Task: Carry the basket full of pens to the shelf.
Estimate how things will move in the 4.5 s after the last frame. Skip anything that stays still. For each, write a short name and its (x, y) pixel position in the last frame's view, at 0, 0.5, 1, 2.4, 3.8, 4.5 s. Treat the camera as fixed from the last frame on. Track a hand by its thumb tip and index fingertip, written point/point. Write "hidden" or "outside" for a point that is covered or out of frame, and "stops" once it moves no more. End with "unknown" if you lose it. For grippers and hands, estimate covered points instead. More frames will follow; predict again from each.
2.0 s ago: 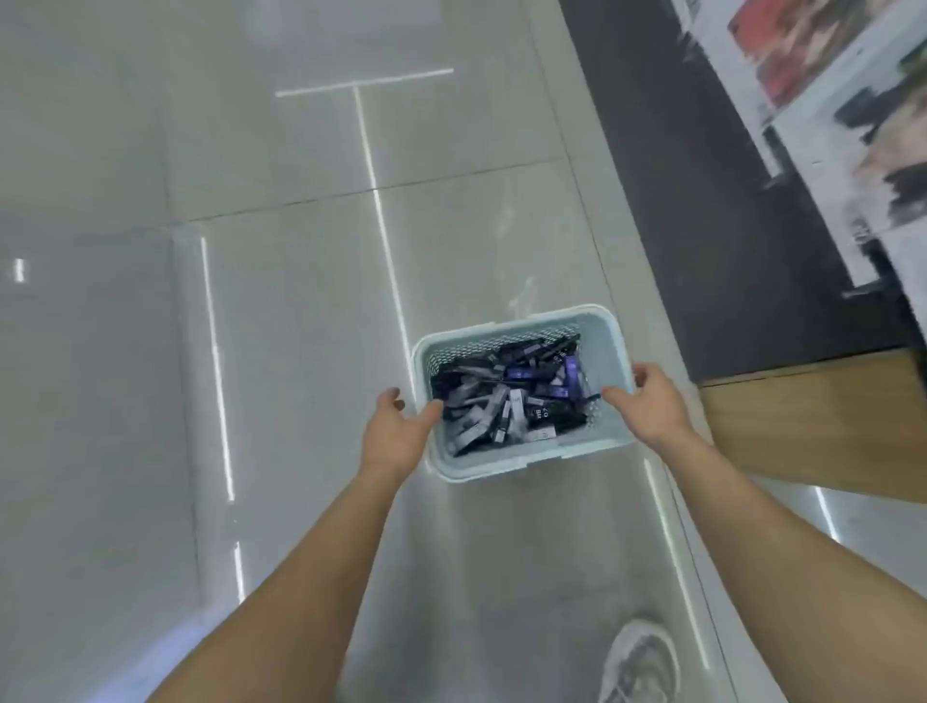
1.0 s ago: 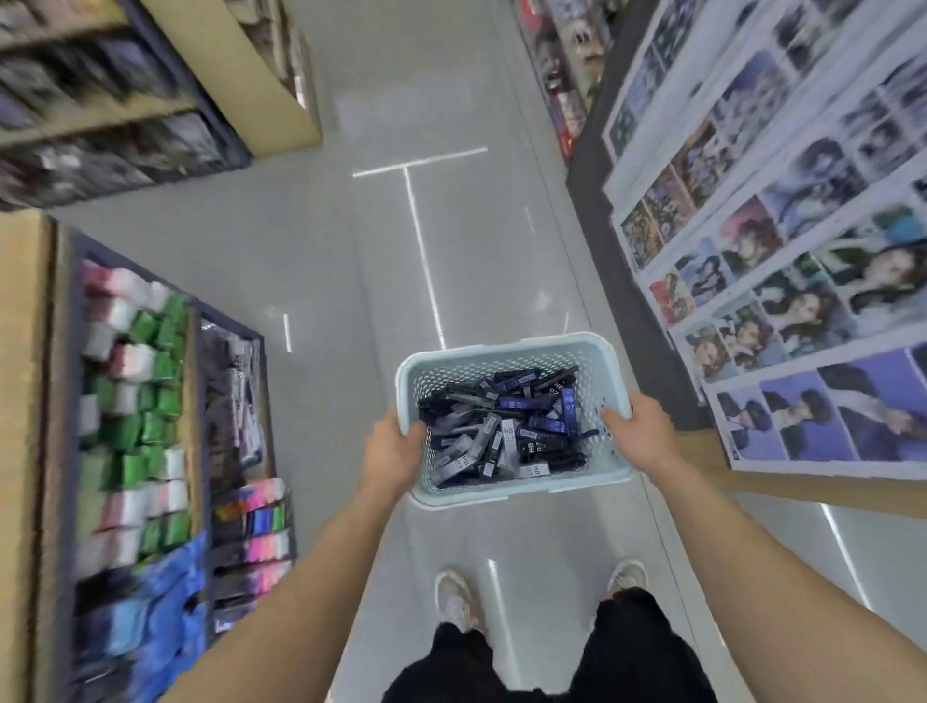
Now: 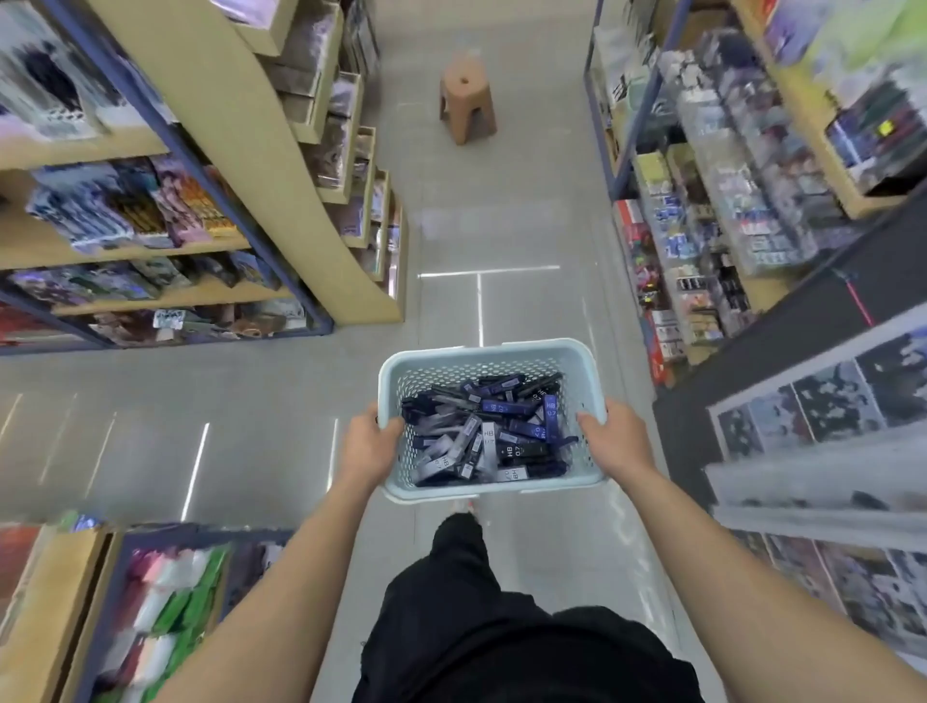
light blue plastic basket of pen refills: (491, 419) (508, 206) (547, 91) outside outside (567, 29)
left hand: (397, 419)/(400, 424) (435, 201)/(434, 203) (486, 87)/(486, 90) outside outside (568, 9)/(567, 11)
right hand: (583, 413)/(580, 410) (579, 204)/(579, 206) (607, 88)/(610, 95) outside outside (572, 43)/(570, 46)

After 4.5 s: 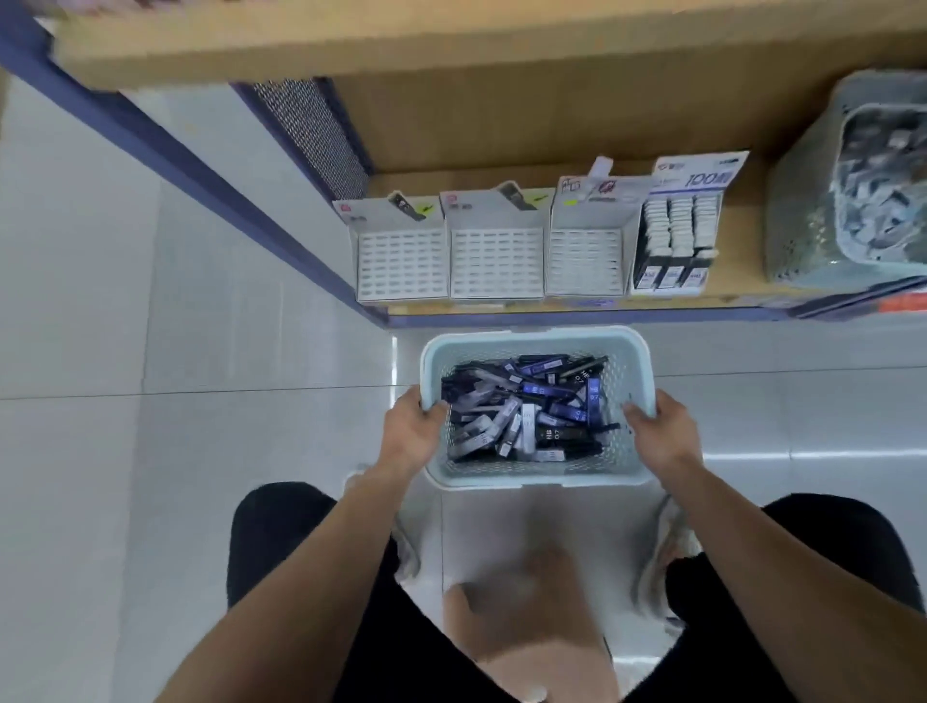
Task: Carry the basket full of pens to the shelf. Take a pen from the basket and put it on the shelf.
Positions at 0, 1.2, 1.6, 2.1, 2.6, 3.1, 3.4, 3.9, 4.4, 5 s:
left hand: (440, 397)/(440, 398) (517, 421)/(502, 397) (527, 422)/(515, 373) (518, 416)/(510, 384) (525, 392)/(512, 386) (523, 389)/(517, 389) (523, 388)/(520, 391) (531, 395)/(519, 384) (523, 397)/(513, 386) (515, 393)/(508, 384)
right hand: (630, 401)/(633, 407) (551, 411)/(564, 380) (534, 417)/(545, 376) (532, 416)/(544, 383) (538, 393)/(543, 386) (541, 397)/(541, 390) (538, 397)/(540, 387) (529, 403)/(530, 392) (531, 403)/(535, 389) (532, 404)/(541, 398)

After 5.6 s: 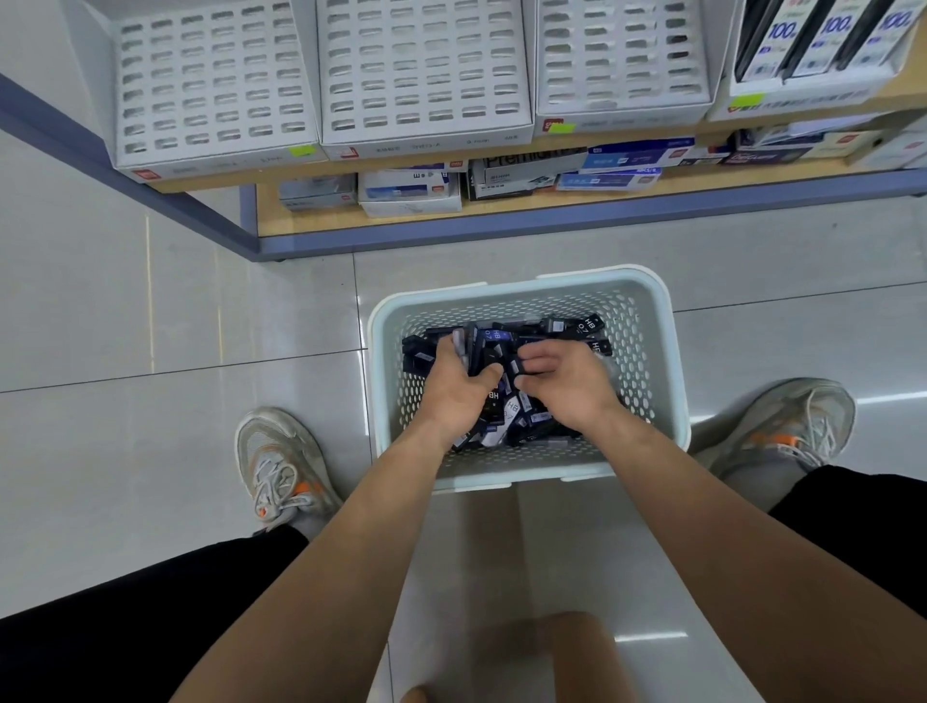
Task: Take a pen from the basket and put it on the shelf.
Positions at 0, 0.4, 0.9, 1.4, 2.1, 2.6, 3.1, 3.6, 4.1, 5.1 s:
bunch of pencil lead cases: (477, 352) (481, 355) (476, 348) (480, 298) (279, 247) outside outside outside outside outside
black pencil lead case: hidden hidden (533, 352) (589, 326) (722, 116) (177, 27) outside outside (82, 1) outside
long black pencil lead case: hidden hidden hidden (478, 398) (167, 573) outside outside outside outside outside
left hand: (498, 363)/(473, 342) (513, 370)/(482, 344) (513, 364)/(480, 334) (527, 322)/(500, 297) (441, 324)/(342, 251) outside outside outside outside outside
right hand: (513, 382)/(516, 352) (510, 385)/(515, 351) (534, 354)/(523, 338) (583, 303)/(570, 298) (771, 14)/outside outside outside outside outside outside

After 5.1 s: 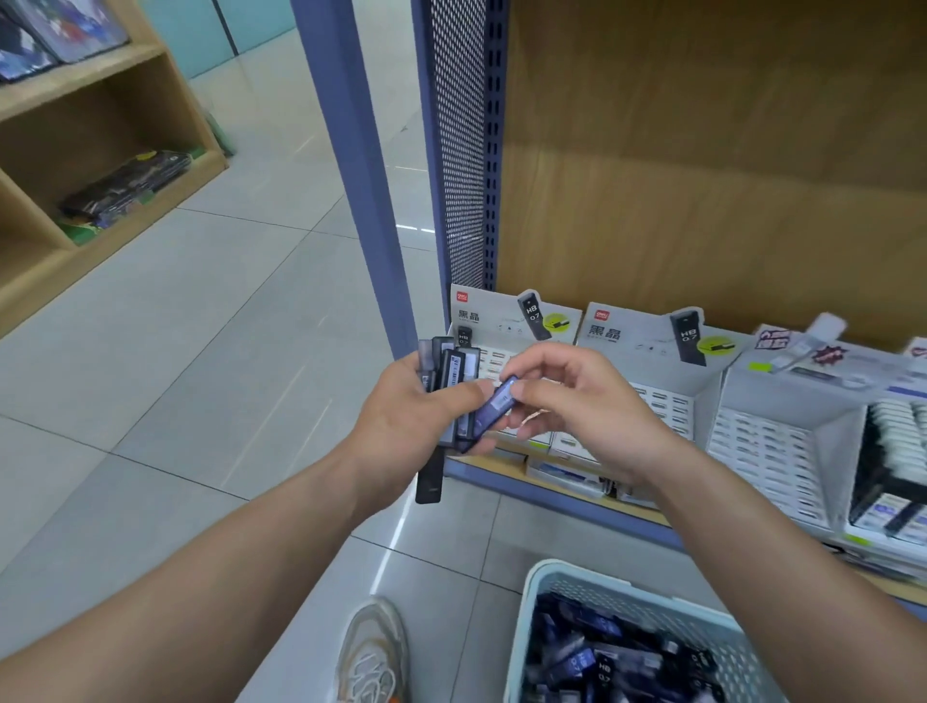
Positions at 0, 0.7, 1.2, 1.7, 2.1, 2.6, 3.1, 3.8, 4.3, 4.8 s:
bunch of pencil lead cases: (450, 377) (503, 370) (446, 397) (394, 393) (384, 391) (417, 380) (468, 377) (462, 377) (408, 385) (353, 387)
blue pencil lead case: (492, 407) (559, 403) (532, 400) (486, 335) (483, 340) hidden hidden (482, 340) stops
black pencil lead case: hidden hidden hidden hidden hidden (435, 377) (489, 379) (505, 382) (512, 370) (465, 343)
long black pencil lead case: (430, 475) (470, 471) (402, 494) (355, 491) (348, 492) (379, 482) (425, 483) (417, 484) (369, 488) (324, 490)
left hand: (490, 384)/(482, 370) (540, 385)/(530, 367) (479, 414)/(474, 395) (430, 407)/(421, 393) (422, 406)/(409, 391) (451, 396)/(443, 379) (508, 402)/(501, 377) (502, 395)/(490, 378) (447, 400)/(435, 389) (393, 400)/(375, 392)
right hand: (510, 391)/(500, 384) (570, 425)/(574, 389) (539, 381)/(548, 375) (497, 334)/(491, 325) (494, 339)/(484, 329) (472, 337)/(461, 343) (499, 376)/(500, 363) (518, 354)/(520, 359) (514, 356)/(521, 343) (477, 338)/(472, 332)

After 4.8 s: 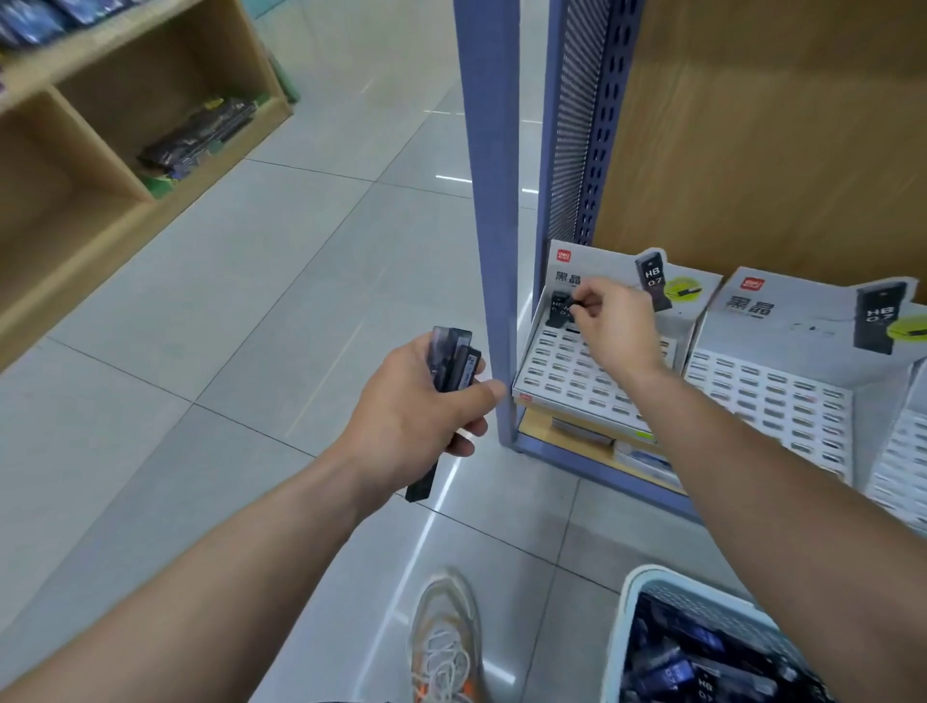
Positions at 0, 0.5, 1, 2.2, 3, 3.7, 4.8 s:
bunch of pencil lead cases: (452, 365) (419, 359) (475, 325) (622, 350) (715, 370) (676, 363) (863, 443)
long black pencil lead case: (420, 484) (400, 470) (479, 436) (675, 413) (808, 357) (735, 342) (724, 337)
left hand: (500, 383)/(477, 372) (466, 372)/(445, 363) (534, 331)/(510, 331) (685, 398)/(675, 370) (746, 396)/(748, 398) (706, 388)/(705, 388) (920, 510)/(917, 504)
right hand: (576, 307)/(570, 299) (565, 308)/(555, 300) (508, 439)/(513, 426) (673, 456)/(690, 457) (834, 342)/(849, 335) (761, 334)/(755, 326) outside

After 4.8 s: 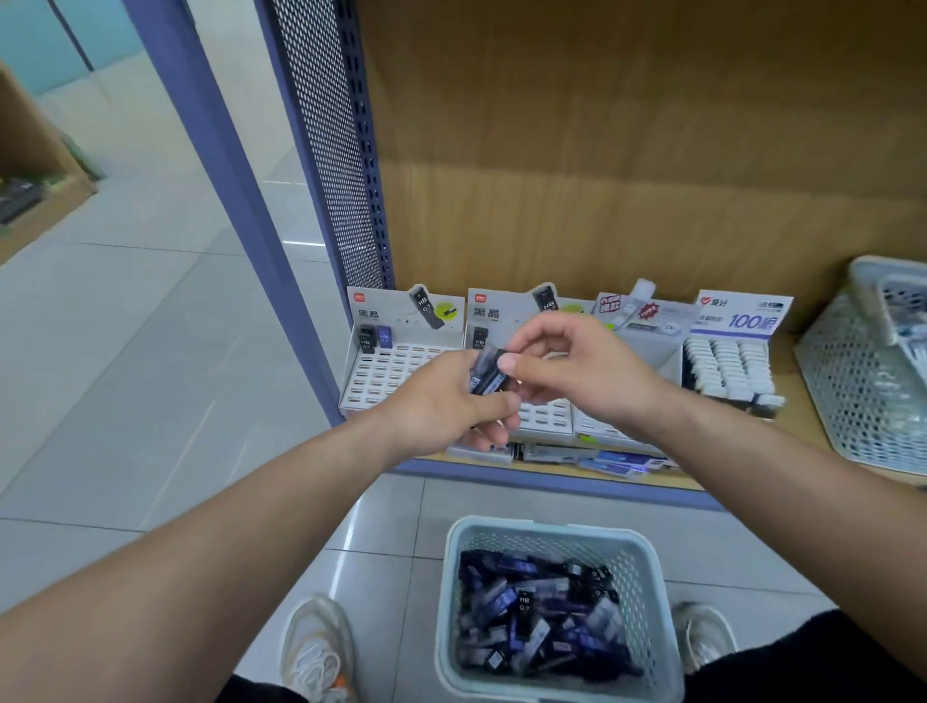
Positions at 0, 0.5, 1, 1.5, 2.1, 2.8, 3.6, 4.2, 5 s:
bunch of pencil lead cases: (487, 371) (495, 376) (476, 362) (417, 366) (321, 362) (297, 365) (357, 370) (331, 354) (288, 364)
black pencil lead case: (495, 377) (508, 383) (519, 367) (496, 352) (372, 347) (364, 350) stops
black pencil lead case: hidden hidden (484, 369) (425, 373) (331, 363) (309, 367) (370, 379) (384, 367) (385, 372)
left hand: (515, 399)/(515, 396) (533, 403)/(517, 386) (502, 374)/(501, 374) (444, 391)/(444, 379) (342, 372)/(347, 370) (328, 374)/(330, 377) (395, 384)/(378, 373) (369, 367)/(362, 367) (309, 383)/(312, 362)
right hand: (499, 361)/(508, 359) (525, 366)/(525, 358) (534, 358)/(526, 341) (507, 338)/(507, 331) (384, 339)/(383, 335) (372, 345)/(359, 339) (365, 362)/(386, 364) (403, 367)/(399, 359) (383, 352)/(371, 346)

